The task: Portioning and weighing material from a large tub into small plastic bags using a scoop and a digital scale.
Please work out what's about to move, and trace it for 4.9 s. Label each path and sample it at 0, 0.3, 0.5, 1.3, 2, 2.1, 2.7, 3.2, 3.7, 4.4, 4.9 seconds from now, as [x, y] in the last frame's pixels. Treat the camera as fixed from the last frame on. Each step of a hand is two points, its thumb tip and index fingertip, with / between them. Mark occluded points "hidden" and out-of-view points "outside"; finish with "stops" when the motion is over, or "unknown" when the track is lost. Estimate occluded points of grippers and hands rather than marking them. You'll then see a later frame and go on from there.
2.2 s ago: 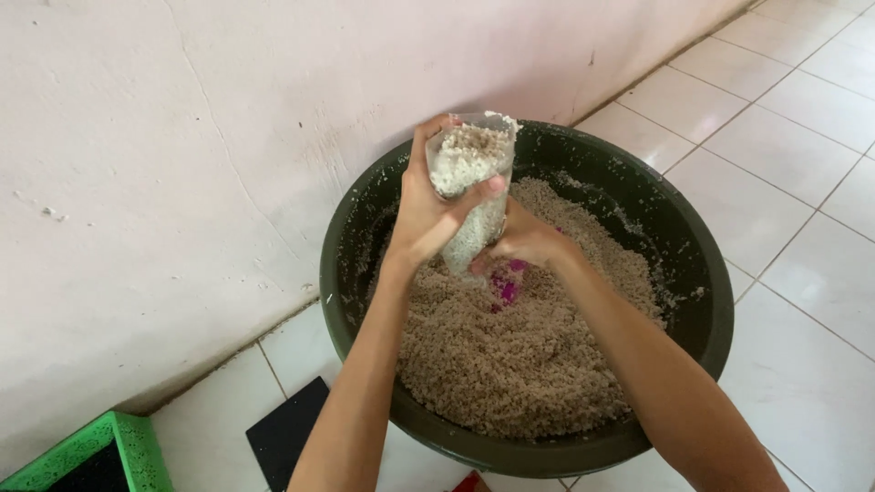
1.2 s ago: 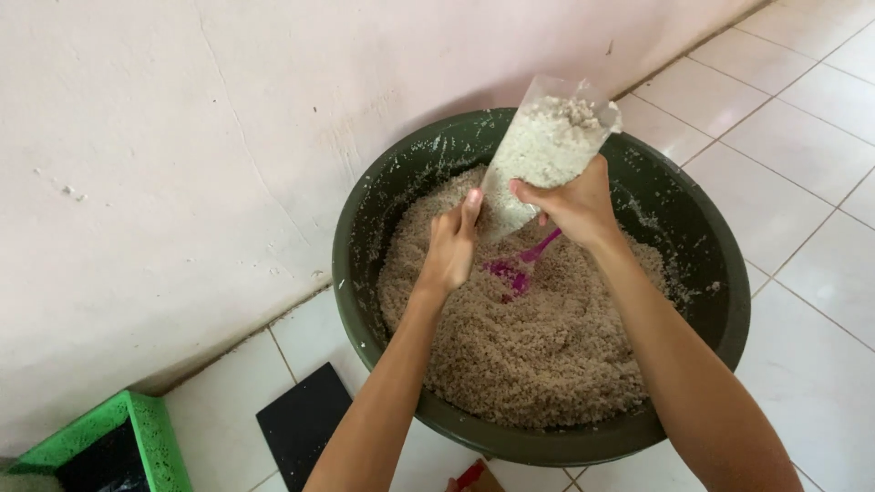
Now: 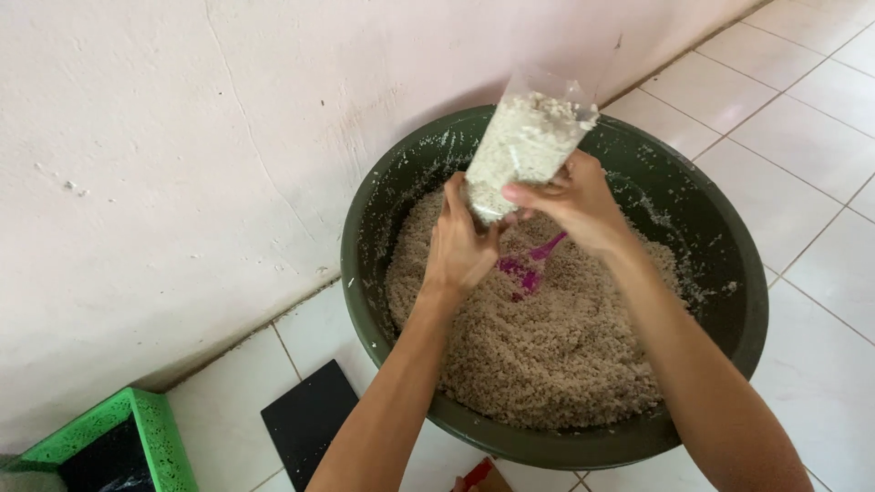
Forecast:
clear plastic bag of white granules: [526, 148] [500, 136] [491, 140] [500, 144] [588, 133] [591, 127] [582, 136] [611, 127] [587, 127] [591, 127] [595, 127]
left hand: [507, 222]/[469, 176] [512, 208]/[462, 172] [503, 203]/[451, 170] [516, 212]/[477, 170] [477, 194]/[478, 187] [466, 193]/[472, 190] [478, 212]/[486, 157] [509, 239]/[521, 224] [491, 221]/[482, 169] [489, 227]/[485, 171] [519, 243]/[518, 201]
right hand: [509, 189]/[517, 156] [537, 191]/[548, 110] [515, 215]/[531, 111] [524, 233]/[505, 148] [545, 208]/[558, 119] [543, 194]/[555, 123] [512, 176]/[529, 163] [541, 150]/[571, 152] [525, 177]/[543, 133] [555, 156]/[574, 119] [518, 160]/[563, 124]

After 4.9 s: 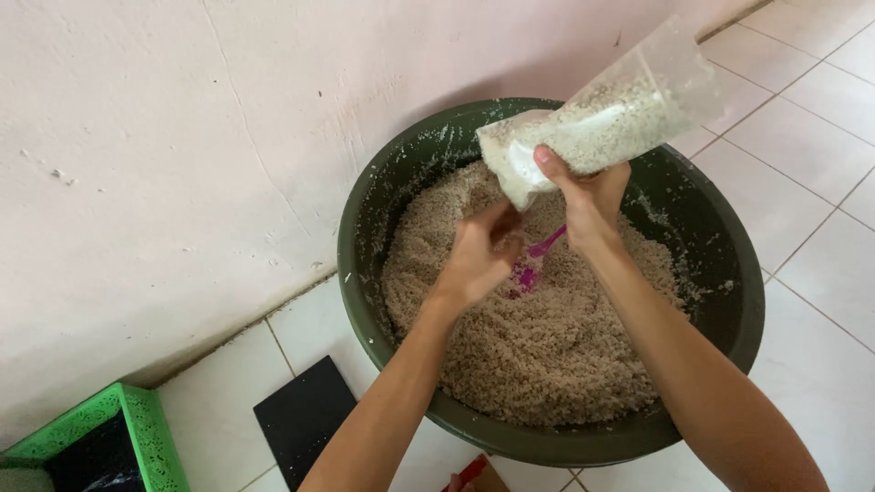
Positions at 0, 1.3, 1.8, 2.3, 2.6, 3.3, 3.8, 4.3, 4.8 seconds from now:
clear plastic bag of white granules: [602, 123] [500, 166] [475, 208] [475, 216] [475, 211] [474, 216] [551, 163] [568, 142] [558, 142]
left hand: [521, 239]/[521, 196] [446, 185]/[461, 152] [423, 176]/[433, 160] [425, 175]/[432, 168] [418, 176]/[427, 169] [423, 180]/[422, 181] [526, 227]/[505, 197] [459, 185]/[462, 179] [450, 187]/[452, 161]
right hand: [523, 154]/[569, 119] [470, 258]/[486, 170] [464, 263]/[465, 178] [470, 283]/[460, 210] [471, 265]/[466, 184] [468, 268]/[465, 188] [522, 222]/[533, 127] [523, 198]/[548, 131] [496, 174]/[550, 132]

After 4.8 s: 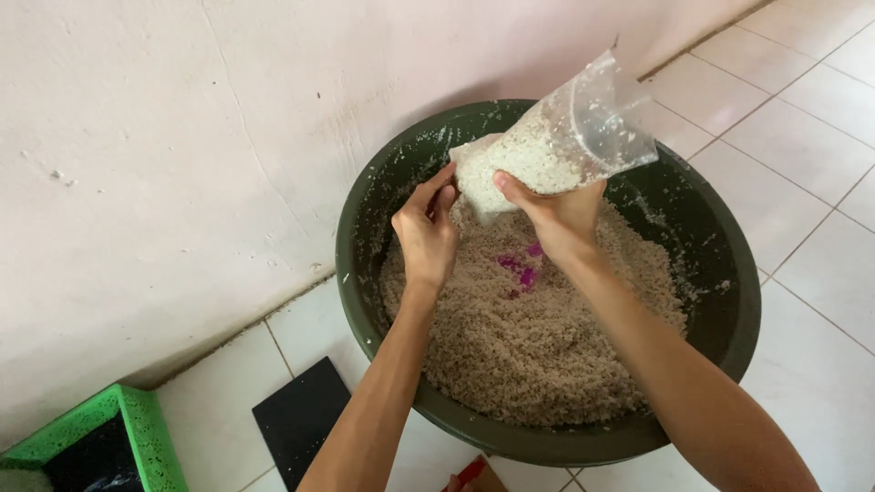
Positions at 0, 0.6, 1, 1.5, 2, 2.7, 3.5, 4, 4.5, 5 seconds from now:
clear plastic bag of white granules: [554, 145] [594, 137] [594, 134] [577, 142] [576, 155] [589, 137] [609, 134] [591, 143] [585, 141] [602, 137]
left hand: [448, 190]/[450, 164] [500, 230]/[514, 203] [487, 229]/[489, 213] [519, 213]/[494, 161] [492, 203]/[517, 195] [476, 196]/[495, 198] [497, 236]/[505, 231] [485, 213]/[479, 180] [484, 219]/[490, 181] [498, 227]/[496, 227]
right hand: [493, 176]/[546, 135] [525, 134]/[605, 124] [531, 144]/[589, 124] [523, 195]/[558, 127] [551, 209]/[565, 123] [564, 157]/[596, 104] [565, 143]/[588, 139] [534, 149]/[603, 134] [542, 156]/[567, 168] [549, 142]/[609, 136]

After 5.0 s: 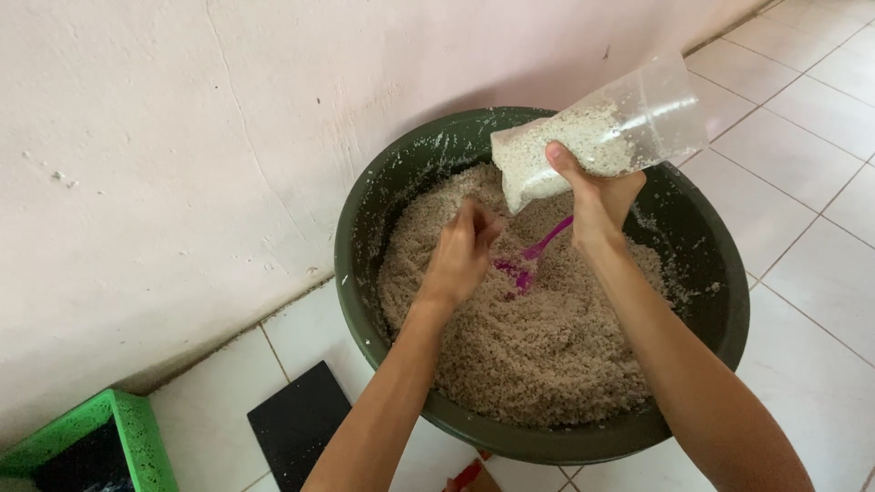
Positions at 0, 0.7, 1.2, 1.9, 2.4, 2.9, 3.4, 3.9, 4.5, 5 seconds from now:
clear plastic bag of white granules: [595, 139] [588, 136] [593, 135] [575, 142] [577, 146] [576, 137] [545, 145] [552, 143] [590, 132] [566, 140]
left hand: [494, 227]/[492, 227] [503, 225]/[497, 173] [494, 216]/[490, 229] [496, 227]/[488, 181] [500, 224]/[498, 182] [474, 185]/[480, 189] [478, 188]/[459, 180] [483, 188]/[465, 190] [494, 222]/[491, 219] [473, 213]/[462, 160]
right hand: [544, 143]/[601, 139] [534, 140]/[582, 136] [555, 139]/[583, 130] [567, 124]/[595, 106] [578, 154]/[592, 112] [529, 145]/[595, 111] [516, 204]/[540, 137] [507, 188]/[539, 130] [534, 147]/[588, 114] [526, 165]/[560, 141]

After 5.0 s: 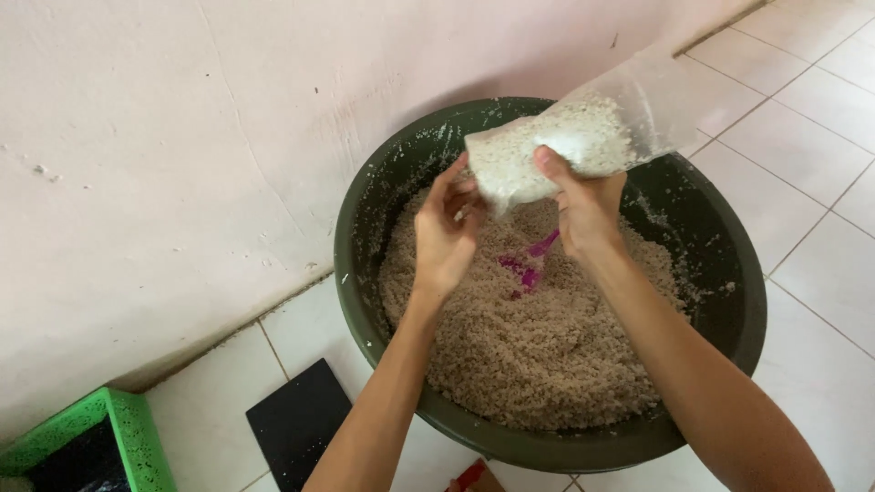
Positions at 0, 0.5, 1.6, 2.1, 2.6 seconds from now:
clear plastic bag of white granules: [577, 137] [604, 129] [578, 143] [610, 153] [616, 140]
left hand: [479, 214]/[467, 158] [498, 204]/[501, 190] [491, 227]/[490, 181] [514, 233]/[515, 228] [491, 243]/[499, 243]
right hand: [535, 164]/[570, 137] [553, 148]/[587, 135] [567, 136]/[603, 130] [607, 150]/[631, 103] [593, 142]/[634, 114]

